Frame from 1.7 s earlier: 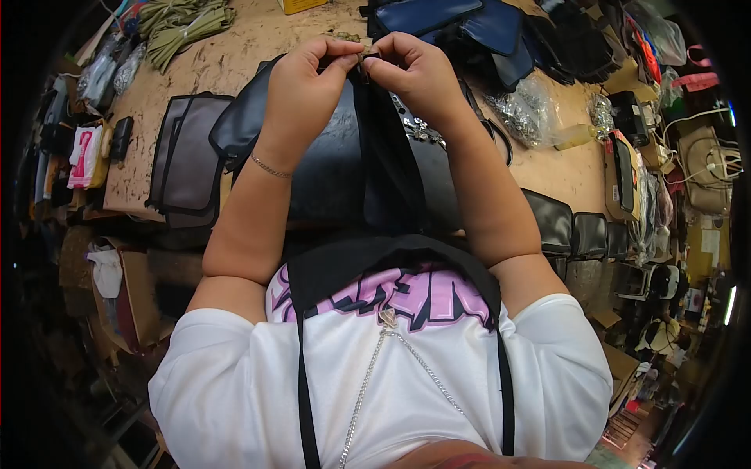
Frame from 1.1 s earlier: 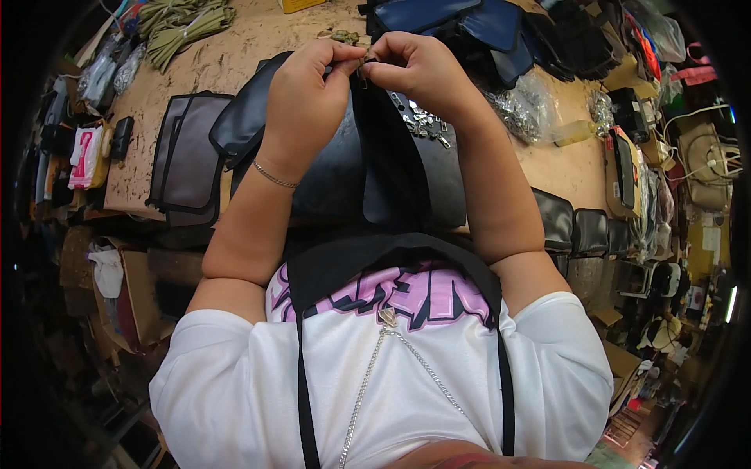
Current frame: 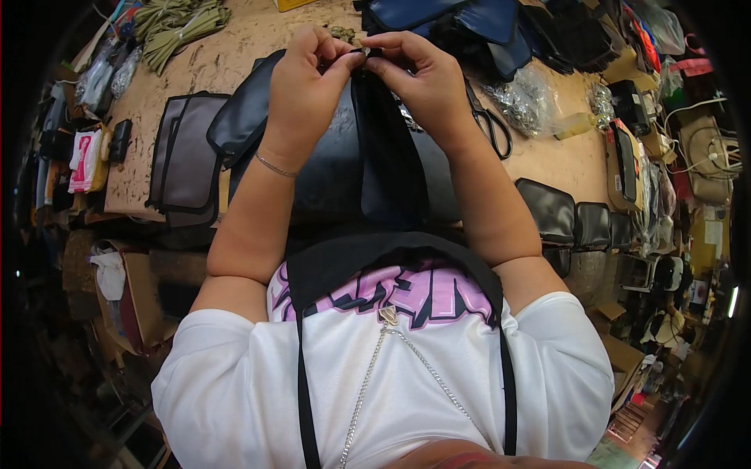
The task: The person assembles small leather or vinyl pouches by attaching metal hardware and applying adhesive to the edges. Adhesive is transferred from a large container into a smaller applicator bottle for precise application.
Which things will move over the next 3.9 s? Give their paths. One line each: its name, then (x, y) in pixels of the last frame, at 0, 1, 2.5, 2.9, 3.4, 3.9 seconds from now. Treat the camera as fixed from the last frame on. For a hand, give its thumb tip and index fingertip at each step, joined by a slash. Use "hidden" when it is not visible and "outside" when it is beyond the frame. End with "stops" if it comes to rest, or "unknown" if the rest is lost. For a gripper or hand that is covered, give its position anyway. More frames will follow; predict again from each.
navy vinyl zippered pouch panel: (334, 135) (333, 136) (334, 145) (336, 144) (345, 148) (340, 139)
silver zipper slider: (364, 55) (358, 62) (359, 96) (368, 99) (378, 103) (368, 96)
left hand: (358, 57)/(331, 58) (348, 62)/(323, 65) (354, 74)/(357, 73) (362, 87)/(365, 82) (375, 82)/(369, 76) (358, 71)/(355, 86)
right hand: (372, 63)/(368, 43) (368, 65)/(364, 55) (363, 96)/(359, 80) (366, 106)/(366, 95) (378, 118)/(380, 105) (382, 122)/(378, 115)

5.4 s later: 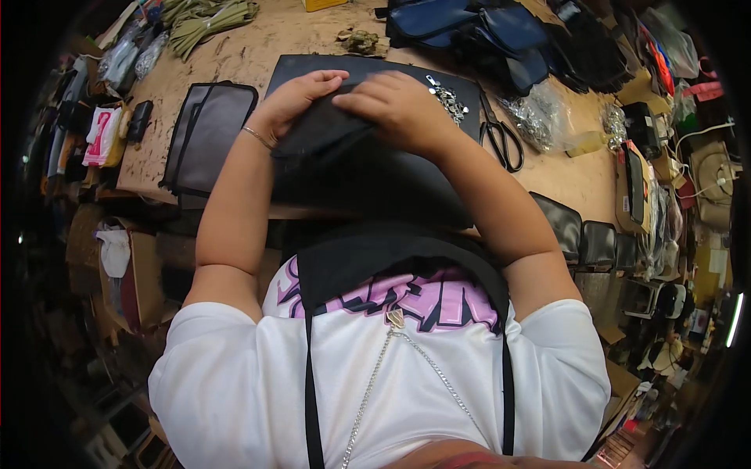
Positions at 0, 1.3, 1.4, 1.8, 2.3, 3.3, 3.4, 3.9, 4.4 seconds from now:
navy vinyl zippered pouch panel: (329, 135) (374, 160) (374, 159) (387, 163) (407, 165) (402, 166) (401, 166) (403, 171) (402, 180)
silver zipper slider: hidden (458, 116) (458, 115) (454, 93) (458, 81) (442, 89) (444, 91) (442, 94) (448, 100)
left hand: (338, 78)/(347, 77) (405, 68)/(405, 69) (400, 65)/(397, 69) (420, 73)/(411, 71) (449, 84)/(444, 61) (434, 79)/(442, 66) (434, 82)/(441, 67) (439, 86)/(447, 79) (443, 95)/(452, 90)
right hand: (362, 118)/(333, 95) (460, 117)/(466, 115) (460, 117)/(466, 117) (457, 99)/(456, 90) (467, 83)/(465, 74) (452, 102)/(448, 92) (458, 97)/(452, 88) (446, 100)/(446, 99) (451, 110)/(450, 106)

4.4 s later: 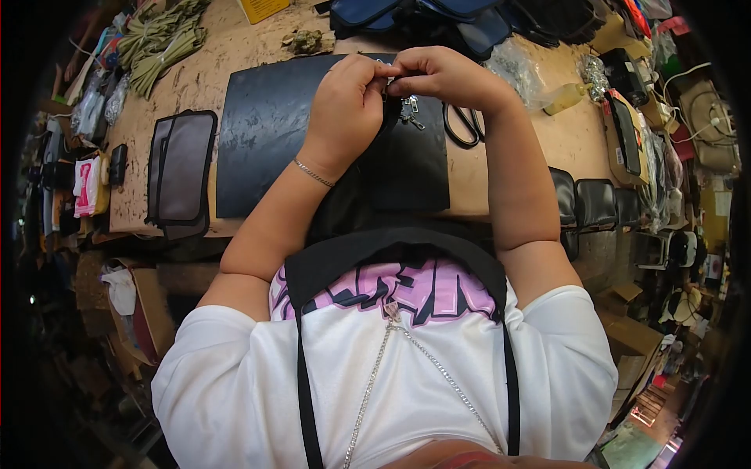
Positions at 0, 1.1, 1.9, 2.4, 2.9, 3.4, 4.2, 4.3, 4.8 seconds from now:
silver zipper slider: (390, 81) (387, 71) (378, 80) (373, 84) (372, 85) hidden hidden hidden hidden
left hand: (378, 77)/(388, 70) (379, 75)/(375, 59) (373, 79)/(362, 79) (364, 82)/(353, 85) (367, 74)/(361, 68) (364, 83)/(365, 79) (355, 76)/(355, 73) (356, 70)/(355, 68) (349, 62)/(353, 77)
right hand: (393, 91)/(393, 86) (389, 76)/(397, 59) (389, 81)/(387, 66) (385, 85)/(381, 74) (377, 83)/(388, 69) (361, 95)/(360, 86) (355, 115)/(355, 98) (353, 115)/(357, 95) (364, 97)/(359, 76)

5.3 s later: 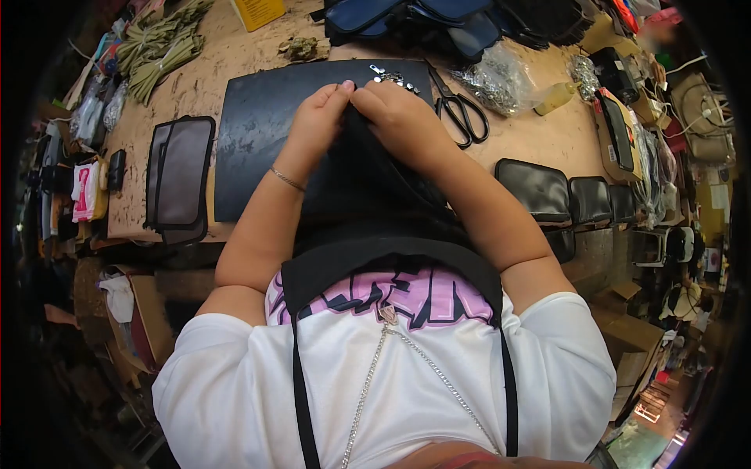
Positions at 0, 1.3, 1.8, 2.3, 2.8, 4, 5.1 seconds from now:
navy vinyl zippered pouch panel: (370, 170) (388, 16) outside stops
pile of loose silver zipper sliders: (393, 80) (393, 80) (384, 80) (438, 73) (443, 90) stops
translucent yellowish applicator bottle: (554, 97) (554, 97) (554, 97) (554, 97) (554, 97) (430, 175) (372, 129)
pointed nozzle cap: (534, 110) (534, 110) (534, 110) (534, 110) (534, 110) (392, 159) (339, 98)
left hand: (348, 82)/(354, 104) outside (340, 43)/(326, 34) (341, 48)/(341, 44) (348, 50)/(349, 47) (405, 158)/(374, 123) (361, 99)/(343, 109)
right hand: (364, 117)/(359, 101) (459, 82)/(455, 77) (357, 123)/(360, 75) (426, 74)/(432, 73) (482, 86)/(482, 90) (442, 157)/(387, 178) (353, 155)/(370, 118)

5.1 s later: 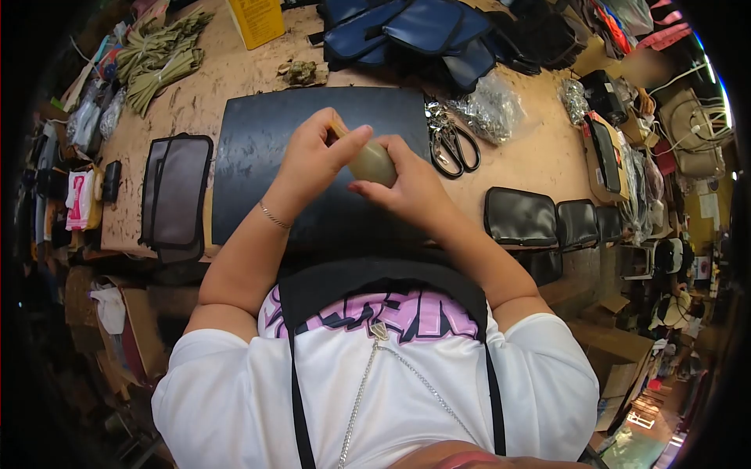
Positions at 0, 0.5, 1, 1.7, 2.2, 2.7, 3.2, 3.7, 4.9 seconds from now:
navy vinyl zippered pouch panel: (425, 25) (425, 25) (425, 25) (425, 25) (425, 25) (428, 27) (452, 28) (467, 34) (292, 45)
pointed nozzle cap: (339, 129) (301, 117) (298, 133) (295, 149) stops
large stack of navy pouch panels: (417, 43) (417, 43) (417, 43) (417, 43) (416, 42) (424, 40) (438, 49) (451, 49) (255, 93)
left hand: (362, 134)/(343, 143) (317, 104)/(310, 114) (256, 121)/(256, 116) (349, 21)/(336, 10) (367, 29)/(354, 31) outside (434, 17)/(414, 23) (440, 25)/(414, 32) (158, 116)/(228, 97)
right hand: (353, 189)/(369, 152) (358, 182)/(377, 141) (359, 173)/(378, 131) (465, 40)/(488, 37) (473, 38)/(490, 58) (463, 41)/(489, 51) (464, 23)/(491, 47) (468, 34)/(487, 44) (313, 23)/(300, 44)

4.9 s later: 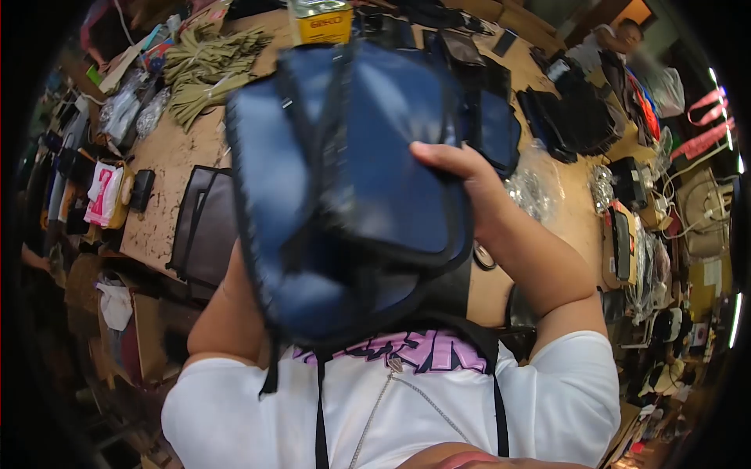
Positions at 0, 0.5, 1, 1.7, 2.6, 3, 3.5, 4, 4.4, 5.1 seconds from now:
small stack of navy pouch panels: (490, 129) (490, 129) (490, 129) (462, 110) (426, 89) (424, 85) hidden hidden hidden hidden
yellow Greco adhesive can: (320, 23) (320, 23) (320, 23) (320, 23) (320, 23) (320, 23) (320, 23) (320, 23) (334, 39) (370, 32)

